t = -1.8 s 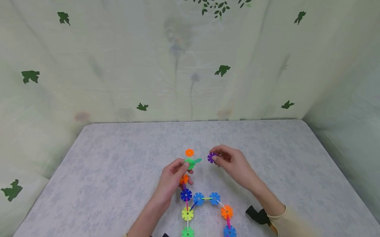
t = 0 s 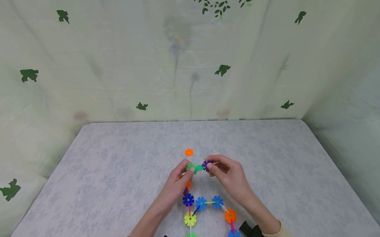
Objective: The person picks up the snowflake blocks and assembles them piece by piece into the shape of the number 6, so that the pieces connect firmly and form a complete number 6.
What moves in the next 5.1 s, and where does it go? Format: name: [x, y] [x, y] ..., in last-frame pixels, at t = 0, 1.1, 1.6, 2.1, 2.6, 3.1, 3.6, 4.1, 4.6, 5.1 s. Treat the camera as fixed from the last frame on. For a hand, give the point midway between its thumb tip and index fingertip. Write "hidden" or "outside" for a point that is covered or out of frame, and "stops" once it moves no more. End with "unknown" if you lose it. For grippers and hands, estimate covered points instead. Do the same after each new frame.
multicolored snowflake block assembly: [201, 203] [199, 204] [200, 204] [200, 203] [198, 203] [198, 205] [199, 206] [198, 203] [195, 195] [196, 177]
purple snowflake block: [207, 166] [204, 165] [204, 165] [205, 165] [204, 167] [203, 169] [204, 164] [201, 159] [199, 156] [201, 146]
orange snowflake block: [189, 152] [189, 153] [198, 151] [212, 158] [215, 164] [211, 168] [212, 162] [208, 157] [207, 154] [208, 146]
left hand: [189, 170] [185, 170] [185, 168] [192, 166] [193, 169] [193, 170] [189, 169] [184, 170] [179, 163] [180, 152]
right hand: [201, 161] [183, 152] [191, 152] [206, 158] [210, 165] [207, 169] [207, 168] [207, 207] [207, 195] [206, 177]

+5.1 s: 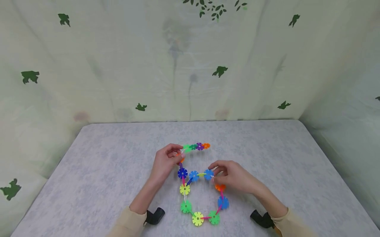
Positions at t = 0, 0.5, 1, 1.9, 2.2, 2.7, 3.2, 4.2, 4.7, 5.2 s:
multicolored snowflake block assembly: [194, 176] [196, 166] [197, 162] [197, 163] [197, 163] [197, 164] [197, 165] stops
purple snowflake block: [200, 146] [201, 138] [199, 133] [201, 136] [201, 136] [201, 136] [200, 135] [201, 135] [199, 134] [198, 134]
orange snowflake block: [206, 145] [208, 137] [205, 131] [207, 133] [207, 133] [206, 133] [206, 133] [206, 132] [204, 131] [202, 130]
left hand: [179, 152] [181, 147] [182, 143] [183, 143] stops
right hand: [204, 176] [206, 165] [206, 160] [206, 163] [206, 162] [203, 160] [185, 157] [186, 162] stops

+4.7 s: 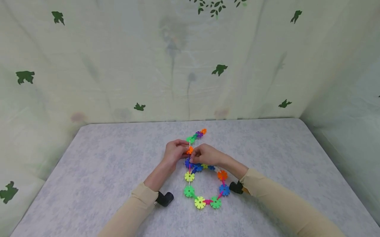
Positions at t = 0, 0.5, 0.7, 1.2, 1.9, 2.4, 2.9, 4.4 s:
purple snowflake block: [199, 134] [197, 134] [197, 133] [198, 133] [202, 135] stops
orange snowflake block: [204, 131] [201, 130] [202, 130] [203, 130] [208, 133] [212, 137] stops

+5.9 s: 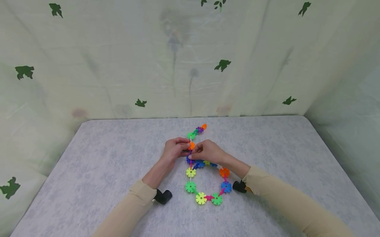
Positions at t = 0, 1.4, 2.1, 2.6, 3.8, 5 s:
purple snowflake block: [200, 130] [200, 130] [199, 130] [204, 132] [208, 136] [211, 140]
orange snowflake block: [204, 126] [205, 127] [204, 126] [210, 130] [215, 135] [217, 140]
right hand: [186, 157] [198, 145] [187, 159] stops

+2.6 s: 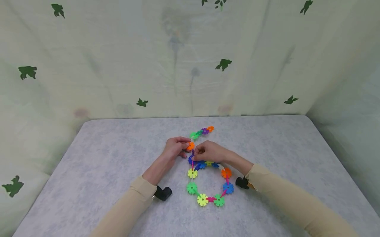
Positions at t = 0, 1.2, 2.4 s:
purple snowflake block: [205, 131] [209, 135] [212, 139]
orange snowflake block: [211, 129] [216, 134] [218, 139]

